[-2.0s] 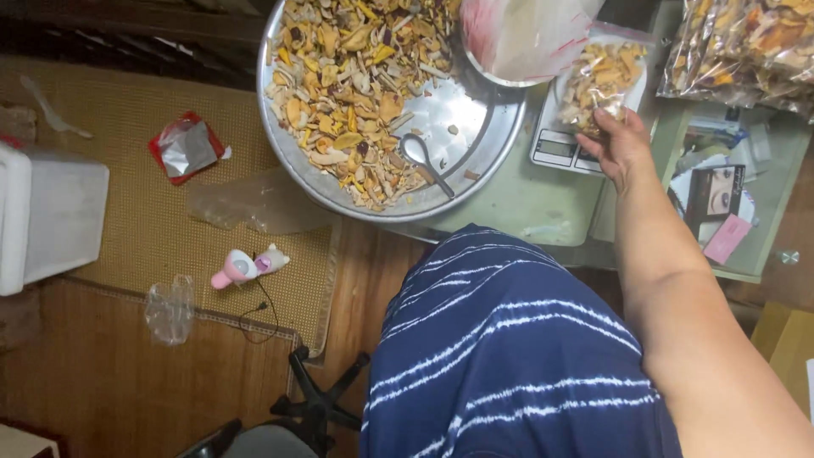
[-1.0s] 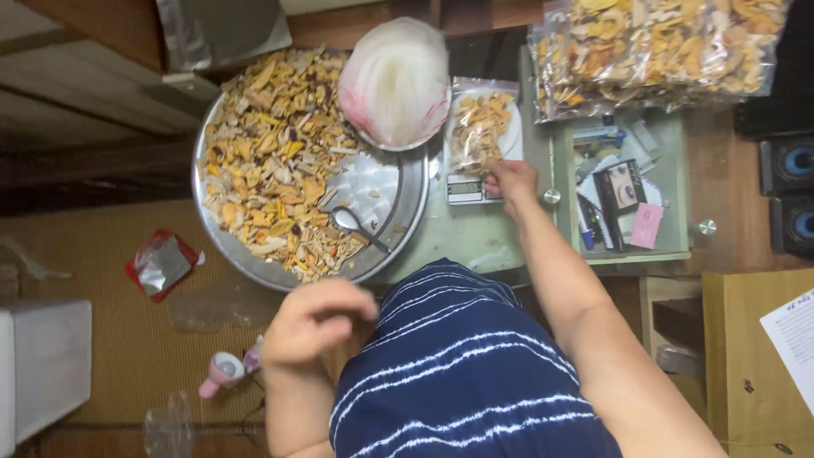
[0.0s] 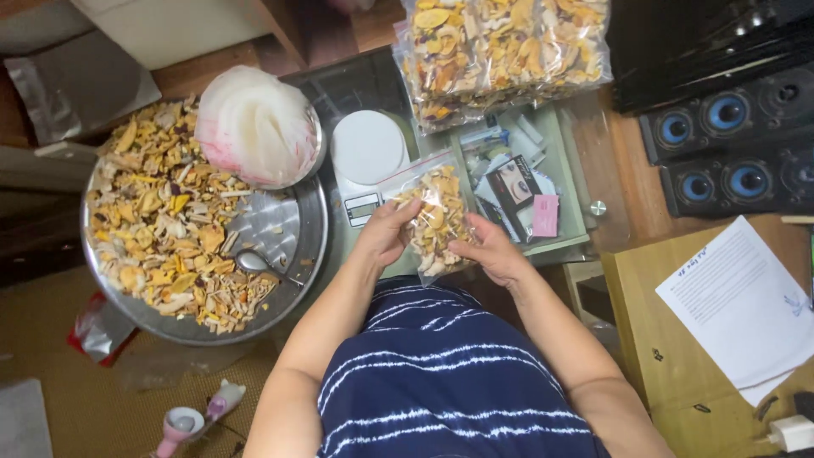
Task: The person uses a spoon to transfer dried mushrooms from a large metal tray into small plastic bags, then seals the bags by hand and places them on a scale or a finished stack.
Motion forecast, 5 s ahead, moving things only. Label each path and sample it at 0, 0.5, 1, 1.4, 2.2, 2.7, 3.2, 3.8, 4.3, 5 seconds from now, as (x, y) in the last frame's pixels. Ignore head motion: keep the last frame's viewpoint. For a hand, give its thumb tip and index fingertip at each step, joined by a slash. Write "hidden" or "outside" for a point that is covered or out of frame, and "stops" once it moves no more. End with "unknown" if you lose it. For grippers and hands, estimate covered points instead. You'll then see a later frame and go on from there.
filled zip bag of dried mushrooms: (432, 218) (585, 26) outside outside (427, 40) hidden hidden hidden hidden hidden
clear zip bag with red seal strip: hidden hidden hidden hidden (229, 121) (206, 54) (231, 293) (294, 311) (284, 318) (259, 330)
left hand: (417, 201)/(419, 201) (350, 228)/(363, 222) (342, 255)/(353, 247) (341, 264)/(351, 257) (243, 332)/(253, 319) (210, 338)/(218, 326) (170, 323)/(211, 287) (247, 326)/(271, 312) (267, 331)/(266, 335) (275, 331)/(257, 322)
right hand: (448, 251)/(452, 221) (586, 69)/(596, 47) (583, 16)/outside (551, 14)/outside (233, 88)/(217, 64) (220, 18)/(220, 19) (233, 250)/(230, 245) (289, 267)/(286, 264) (271, 289)/(259, 271) (260, 324)/(252, 319)

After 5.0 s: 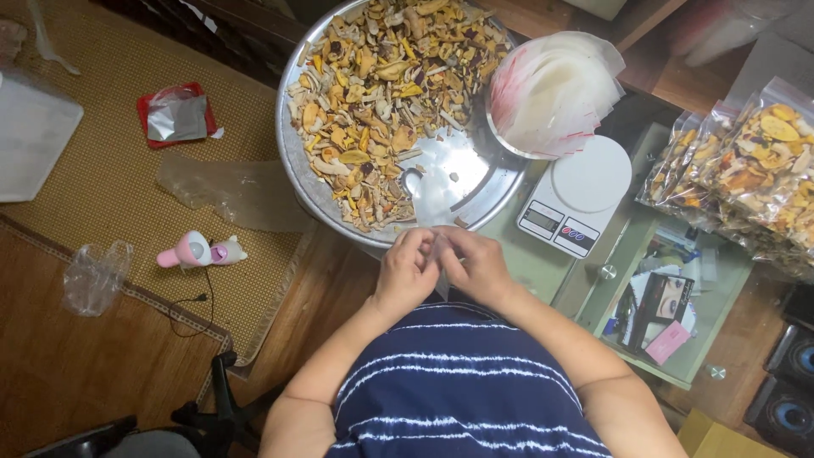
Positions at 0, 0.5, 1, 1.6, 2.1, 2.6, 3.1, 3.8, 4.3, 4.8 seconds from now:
clear zip bag with red seal strip: (432, 248) (408, 224) (302, 249) (328, 246) (340, 257) (372, 242) (385, 217) (366, 232) (361, 243) (365, 237)
metal spoon: (418, 196) (418, 196) (420, 197) (423, 179) (432, 221) (424, 205) (458, 183) (450, 175) (425, 204) (426, 178)
left hand: (441, 259)/(438, 241) (394, 248)/(409, 237) (279, 257)/(287, 234) (309, 235)/(318, 222) (345, 224)/(344, 197) (380, 217)/(382, 191) (376, 196)/(386, 181) (350, 211)/(356, 196) (348, 217)/(355, 201) (354, 201)/(360, 185)
right hand: (442, 245)/(435, 235) (430, 239)/(425, 223) (421, 232)/(441, 204) (435, 182)/(436, 178) (451, 219)/(449, 219) (452, 199)/(448, 198) (497, 173)/(487, 173) (471, 190)/(466, 182) (446, 192)/(441, 190) (459, 178)/(451, 175)

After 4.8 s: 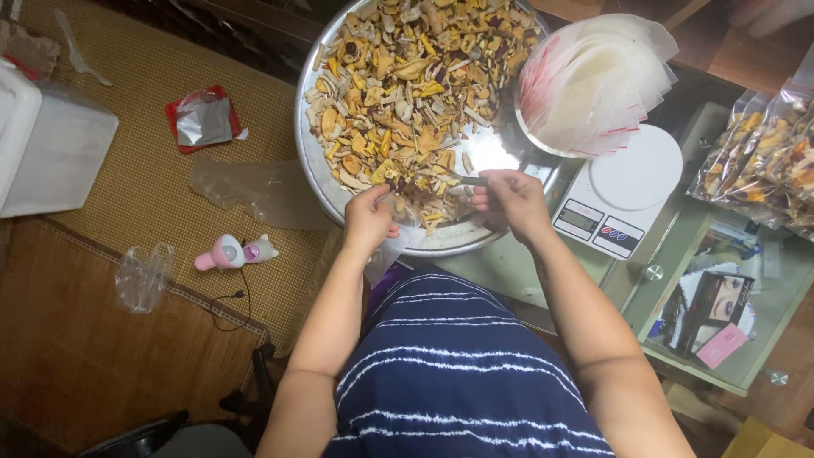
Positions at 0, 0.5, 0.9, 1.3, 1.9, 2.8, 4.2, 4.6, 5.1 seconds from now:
clear zip bag with red seal strip: (393, 242) (391, 235) (386, 239) (383, 239) (402, 242) (379, 240) (373, 229) (353, 233) (365, 235)
metal spoon: (455, 178) (442, 184) (494, 137) (461, 150) (453, 195) (455, 183) (482, 173) (492, 215) (443, 200)
left hand: (381, 205)/(386, 187) (378, 204)/(383, 189) (366, 217)/(373, 199) (363, 216)/(370, 198) (396, 201)/(400, 186) (354, 214)/(360, 198) (347, 202)/(353, 187) (322, 214)/(327, 196) (339, 216)/(343, 198)
right hand: (491, 178)/(482, 175) (473, 202)/(464, 193) (503, 152)/(502, 143) (480, 146)/(475, 142) (485, 192)/(476, 187) (471, 180)/(466, 178) (516, 184)/(504, 180) (515, 204)/(511, 205) (476, 189)/(470, 189)

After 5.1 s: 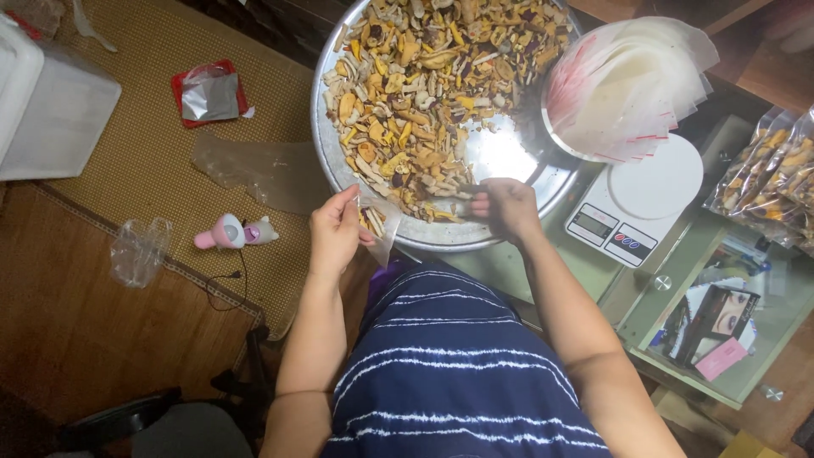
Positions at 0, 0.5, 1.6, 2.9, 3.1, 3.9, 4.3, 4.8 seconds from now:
clear zip bag with red seal strip: (376, 225) (400, 235) (373, 225) (343, 213) (338, 216) (381, 215) (406, 210) (397, 202)
metal spoon: (455, 195) (447, 206) (453, 192) (454, 235) (434, 226) (443, 174) (406, 254) (513, 191)
left hand: (351, 204)/(355, 186) (382, 192)/(388, 177) (346, 202)/(351, 187) (310, 199)/(313, 179) (305, 201)/(307, 184) (351, 196)/(356, 178) (376, 181)/(379, 161) (368, 182)/(378, 159)
right hand: (490, 185)/(483, 185) (470, 190)/(460, 188) (478, 190)/(471, 187) (493, 206)/(488, 210) (464, 207)/(465, 208) (501, 154)/(490, 155) (465, 196)/(455, 191) (538, 181)/(530, 174)

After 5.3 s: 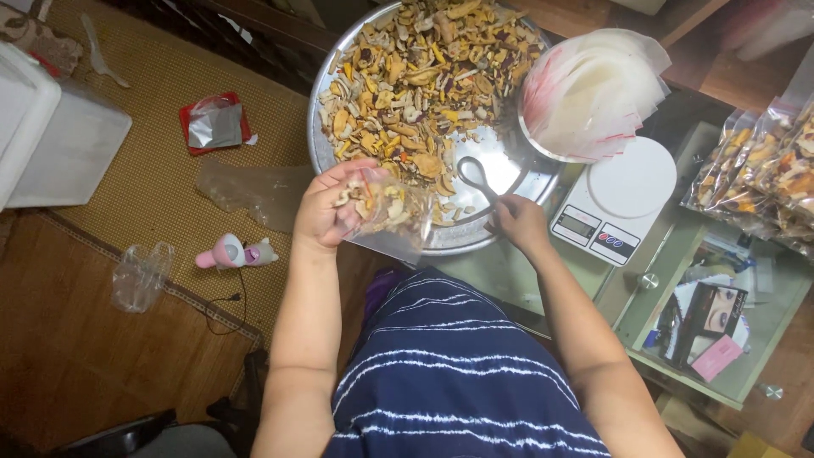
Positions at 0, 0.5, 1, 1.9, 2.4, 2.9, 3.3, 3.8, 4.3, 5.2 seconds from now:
clear zip bag with red seal strip: (389, 216) (414, 221) (437, 193) (447, 245) (453, 254) (472, 265) (478, 270) (480, 277) (483, 282) (488, 279)
left hand: (354, 173)/(368, 160) (413, 197)/(434, 190) (413, 185)/(416, 140) (452, 229)/(450, 219) (451, 243)/(449, 224) (474, 266)/(473, 249) (481, 280)/(477, 258) (483, 283)/(482, 265) (485, 290)/(484, 271) (486, 287)/(487, 271)
right hand: (500, 206)/(499, 201) (440, 220)/(442, 174) (462, 186)/(462, 187) (478, 228)/(487, 212) (490, 249)/(499, 237) (488, 264)/(499, 241) (485, 273)/(493, 261) (489, 280)/(495, 269) stops

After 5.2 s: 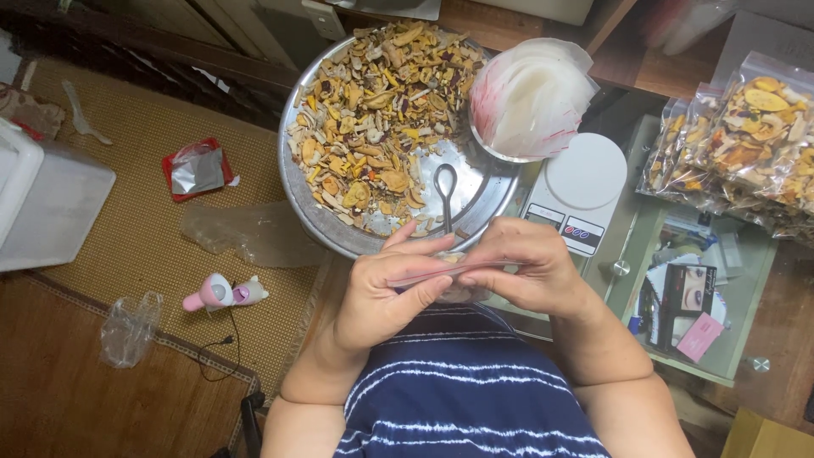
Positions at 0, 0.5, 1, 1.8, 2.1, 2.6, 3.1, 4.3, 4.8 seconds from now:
clear zip bag with red seal strip: (455, 277) (456, 275) (453, 274) (450, 271) (452, 241) (429, 224) (420, 222) (426, 235) (425, 232)
left hand: (454, 284)/(452, 269) (453, 282)/(452, 267) (453, 277)/(451, 263) (447, 262)/(446, 261) (457, 277)/(440, 198) (433, 229)/(422, 218) (422, 222)/(416, 210) (422, 226)/(421, 222) (430, 233)/(428, 226)
right hand: (461, 278)/(463, 267) (459, 276)/(463, 267) (457, 276)/(461, 262) (452, 268)/(457, 266) (463, 225)/(470, 220) (439, 250)/(441, 233) (444, 246)/(449, 224) (442, 248)/(453, 227) (443, 249)/(452, 236)

